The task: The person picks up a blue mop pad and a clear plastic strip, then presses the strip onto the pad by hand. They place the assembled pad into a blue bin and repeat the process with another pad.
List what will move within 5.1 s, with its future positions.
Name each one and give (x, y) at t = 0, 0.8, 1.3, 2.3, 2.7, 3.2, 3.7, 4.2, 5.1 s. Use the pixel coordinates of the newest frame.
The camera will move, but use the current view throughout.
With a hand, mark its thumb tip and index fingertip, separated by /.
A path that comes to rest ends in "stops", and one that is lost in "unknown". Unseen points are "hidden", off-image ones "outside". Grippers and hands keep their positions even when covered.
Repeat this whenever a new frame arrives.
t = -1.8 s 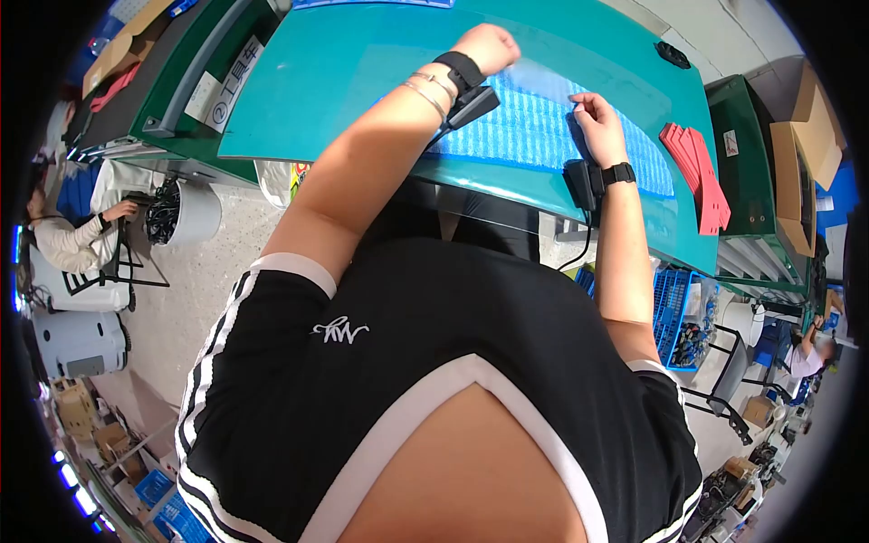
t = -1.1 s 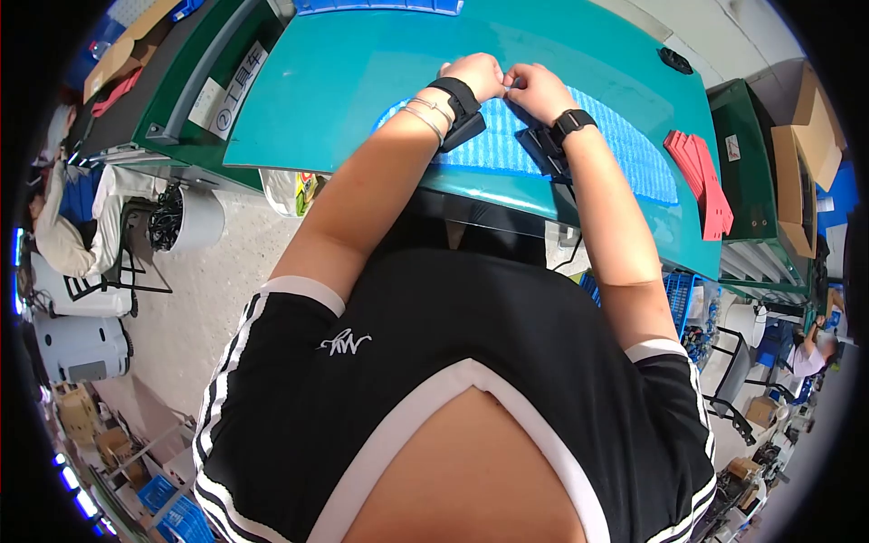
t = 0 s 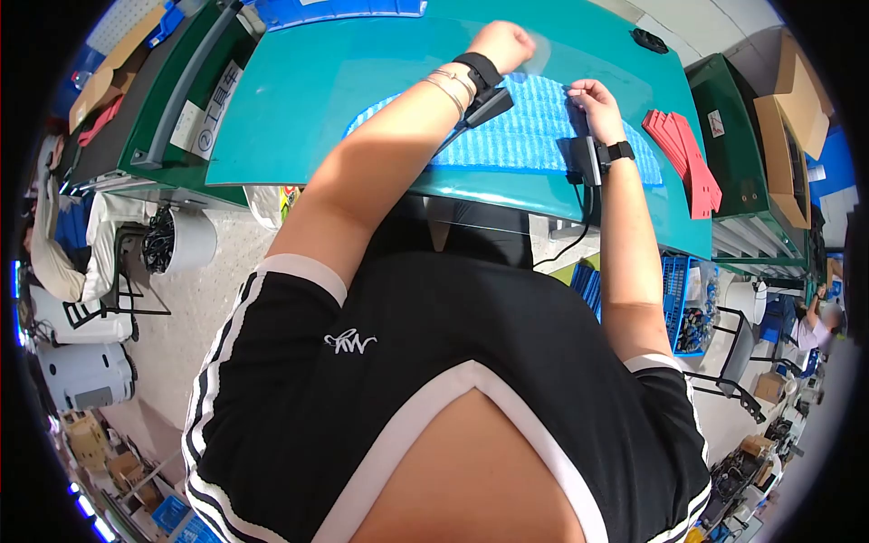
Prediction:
clear plastic tape strip: (538, 54) (520, 78) (560, 92) (528, 102) (525, 103) (542, 122) (550, 120) (525, 116) (538, 125)
blue striped mop pad: (516, 128) (516, 128) (510, 128) (496, 136) stops
left hand: (534, 50)/(536, 46) (510, 75)/(515, 72) (509, 75)/(514, 72) (511, 101)/(520, 97) (510, 106)/(514, 98) (506, 104)/(513, 96) (522, 97)/(535, 83) (493, 110)/(499, 91) (501, 104)/(502, 95)
right hand: (571, 92)/(568, 86) (529, 76)/(531, 71) (596, 124)/(612, 111) (545, 99)/(538, 78) (533, 96)/(530, 90) (568, 138)/(568, 130) (573, 143)/(576, 134) (555, 127)/(563, 116) (569, 151)/(571, 145)

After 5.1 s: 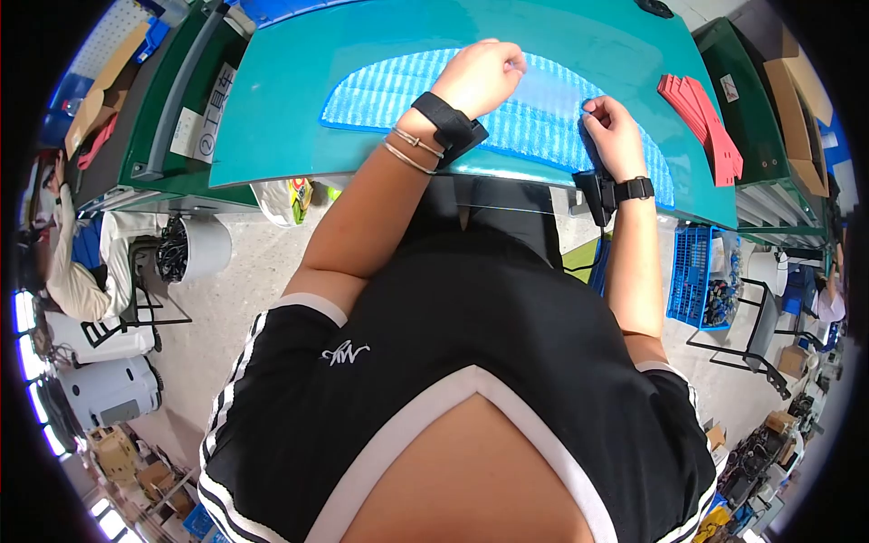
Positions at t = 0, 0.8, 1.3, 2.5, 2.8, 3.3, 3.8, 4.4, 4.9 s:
clear plastic tape strip: (551, 92) (541, 114) (524, 105) (526, 120) (506, 121) (537, 122) (532, 129) (509, 132) (558, 139)
left hand: (511, 71)/(510, 63) (502, 93)/(497, 62) (490, 92)/(500, 80) (496, 108)/(499, 92) (490, 108)/(492, 87) (490, 108)/(494, 99) (502, 113)/(498, 110) (491, 124)/(489, 110) (525, 122)/(526, 116)
right hand: (586, 119)/(588, 112) (593, 104)/(593, 96) (550, 120)/(547, 105) (557, 122)/(552, 111) (520, 123)/(518, 117) (580, 142)/(580, 134) (614, 122)/(610, 114) (539, 137)/(531, 125) (591, 143)/(590, 130)

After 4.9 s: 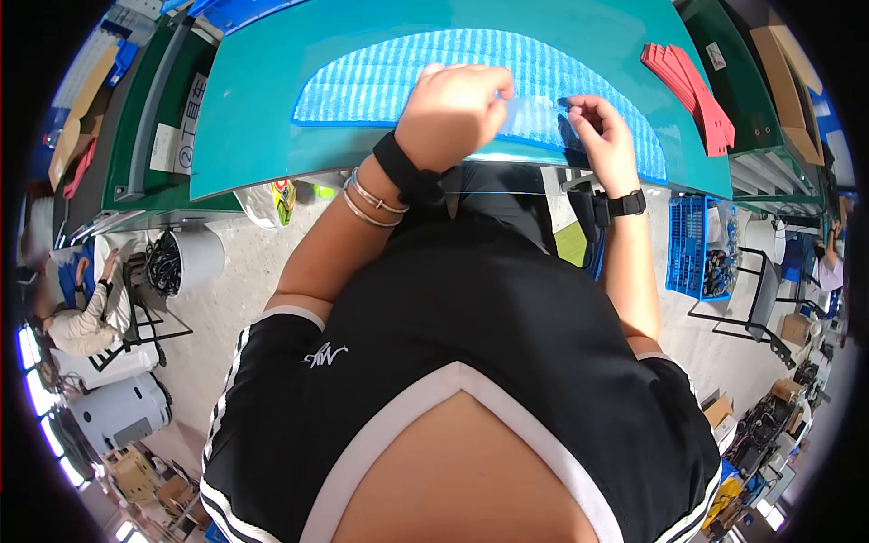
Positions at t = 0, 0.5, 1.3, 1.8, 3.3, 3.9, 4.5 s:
clear plastic tape strip: (535, 117) (567, 134) (528, 126) (560, 140) (549, 108) (568, 102) (581, 94)
left hand: (499, 102)/(499, 95) (533, 126)/(532, 117) (519, 124)/(520, 110) (519, 124)/(518, 112) (526, 99)/(526, 92) (526, 74)/(526, 68) (540, 65)/(536, 58)
right hand: (573, 118)/(571, 105) (646, 126)/(647, 107) (539, 134)/(542, 128) (603, 156)/(599, 142) (566, 115)/(566, 108) (616, 125)/(618, 126) (629, 116)/(626, 118)

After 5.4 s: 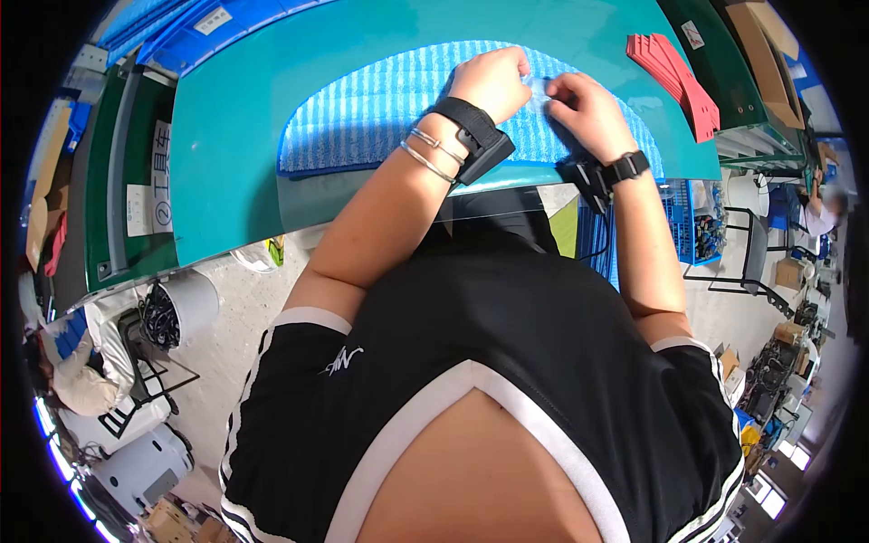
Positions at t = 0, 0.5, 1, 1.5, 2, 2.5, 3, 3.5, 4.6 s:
clear plastic tape strip: (539, 91) (565, 99) (580, 84) (562, 80) (543, 78) (564, 83) (562, 70) (524, 49) (641, 103)
left hand: (521, 87)/(519, 72) (520, 87)/(518, 72) (556, 63)/(557, 52) (531, 67)/(520, 55) (518, 68)/(515, 57) (522, 68)/(518, 56) (523, 45)/(518, 41) (518, 51)/(513, 46) (623, 70)/(623, 67)
right hand: (552, 105)/(553, 93) (600, 113)/(604, 113) (603, 111)/(605, 110) (610, 92)/(609, 88) (566, 84)/(565, 76) (604, 102)/(606, 97) (606, 99)/(606, 94) (535, 56)/(536, 46) (628, 146)/(640, 133)

